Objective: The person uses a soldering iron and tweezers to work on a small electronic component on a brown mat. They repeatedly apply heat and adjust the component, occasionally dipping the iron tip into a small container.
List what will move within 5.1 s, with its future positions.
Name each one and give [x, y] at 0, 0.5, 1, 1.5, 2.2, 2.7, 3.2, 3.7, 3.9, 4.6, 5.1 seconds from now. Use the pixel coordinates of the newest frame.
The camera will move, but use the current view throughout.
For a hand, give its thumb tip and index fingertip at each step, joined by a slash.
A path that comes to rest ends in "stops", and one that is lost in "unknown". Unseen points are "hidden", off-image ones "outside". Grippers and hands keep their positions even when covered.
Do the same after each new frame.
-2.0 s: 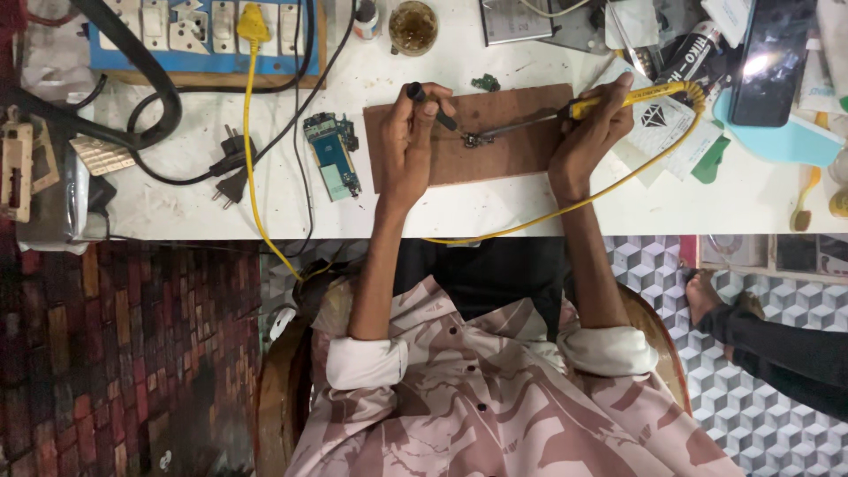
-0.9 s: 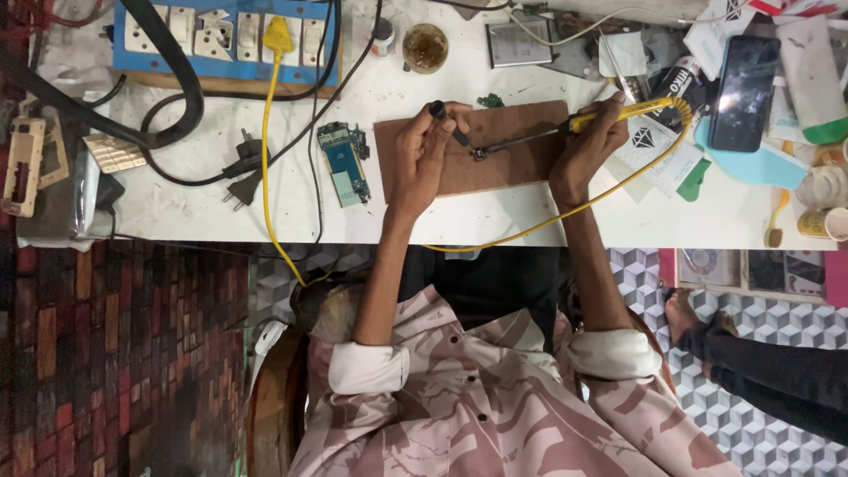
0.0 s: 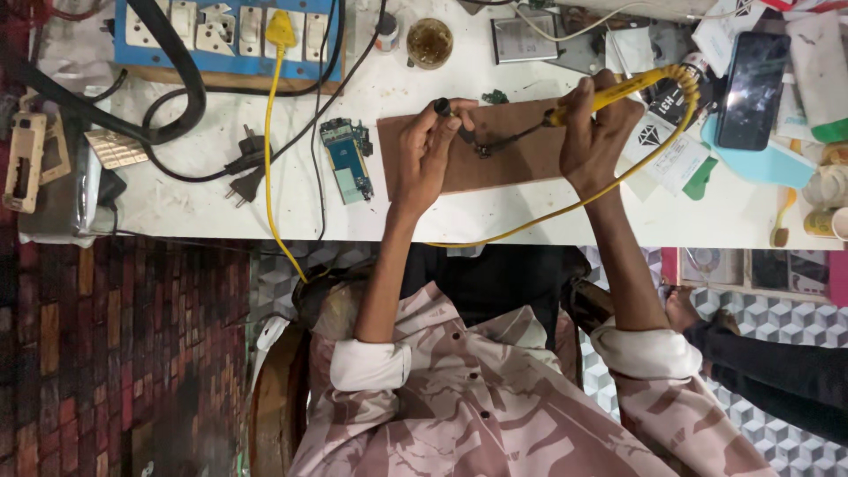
yellow soldering iron: [567, 114] [580, 125] [584, 132] [573, 139] [568, 129] [558, 134] [553, 128] [553, 122] [559, 124] [566, 120] [566, 130]
right hand: [589, 81]/[574, 106] [619, 95]/[587, 121] [631, 111]/[594, 131] [610, 115]/[576, 134] [542, 122]/[557, 125] [549, 129]/[547, 130] [535, 129]/[545, 133] [532, 126]/[545, 134] [540, 134]/[552, 136] [537, 128]/[560, 134] [546, 136]/[558, 128]

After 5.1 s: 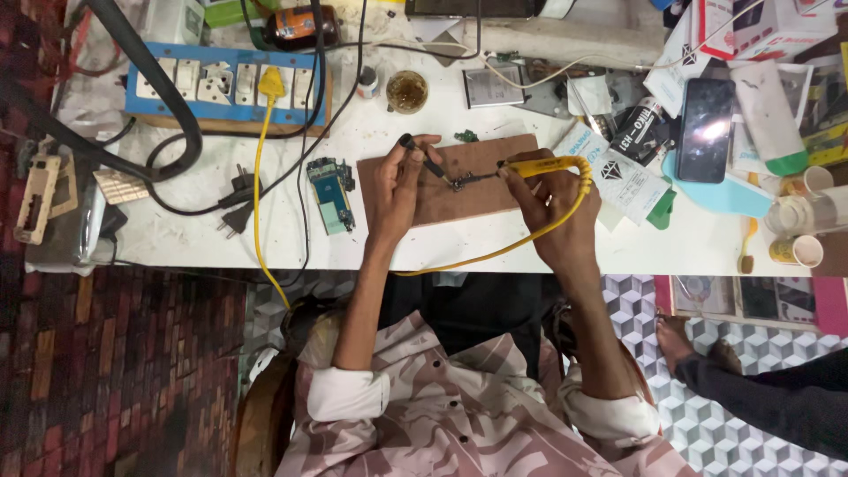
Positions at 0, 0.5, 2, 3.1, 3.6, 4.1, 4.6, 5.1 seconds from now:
yellow soldering iron: [525, 168] [532, 173] [474, 119] [484, 113] [479, 114] [475, 122] [494, 107] [488, 110]
black and green tweezer-like pointed tool: [424, 158] [426, 156] [391, 163] [383, 162] [415, 170] [443, 192] [445, 186] [449, 187]
left hand: [422, 148]/[439, 141] [424, 150]/[440, 142] [365, 152]/[376, 131] [350, 137]/[369, 122] [424, 165]/[439, 158] [449, 205]/[451, 174] [445, 206]/[444, 168] [455, 197]/[447, 171]
right hand: [507, 173]/[518, 167] [508, 173]/[525, 173] [467, 125]/[473, 111] [481, 116]/[480, 97] [471, 115]/[468, 101] [469, 123]/[473, 104] [482, 112]/[491, 95] [477, 113]/[483, 96]

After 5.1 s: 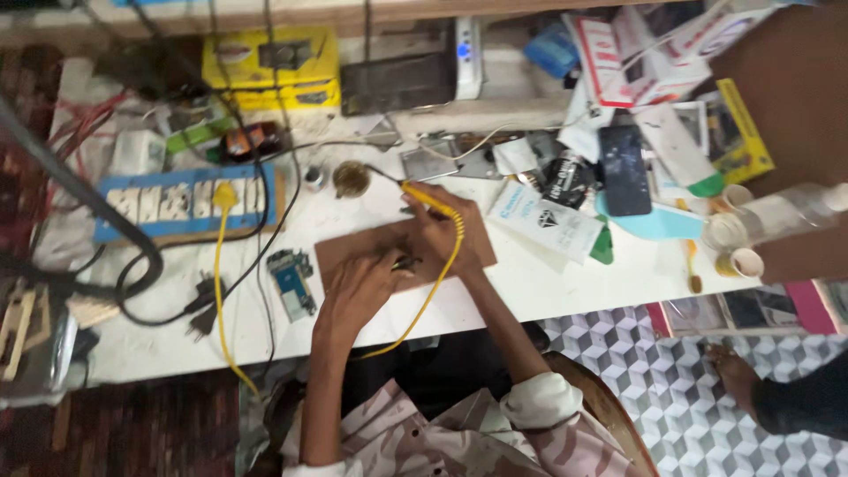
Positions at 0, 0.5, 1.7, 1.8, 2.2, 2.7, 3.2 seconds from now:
yellow soldering iron: [417, 195] [418, 199] [404, 207] [399, 207] [430, 192] [517, 250] [508, 247]
black and green tweezer-like pointed tool: [399, 264] [382, 259] [349, 255] [345, 254] [352, 250] [355, 238] [382, 237]
left hand: [404, 272]/[396, 250] [401, 258]/[393, 235] [310, 227]/[339, 227] [312, 227]/[341, 226] [318, 224]/[349, 227] [330, 223]/[361, 228] [359, 227]/[391, 233]
right hand: [409, 199]/[411, 184] [412, 198]/[409, 184] [409, 214]/[398, 202] [410, 213]/[399, 201] [433, 206]/[431, 190] [550, 238]/[531, 242] [527, 238]/[517, 240]

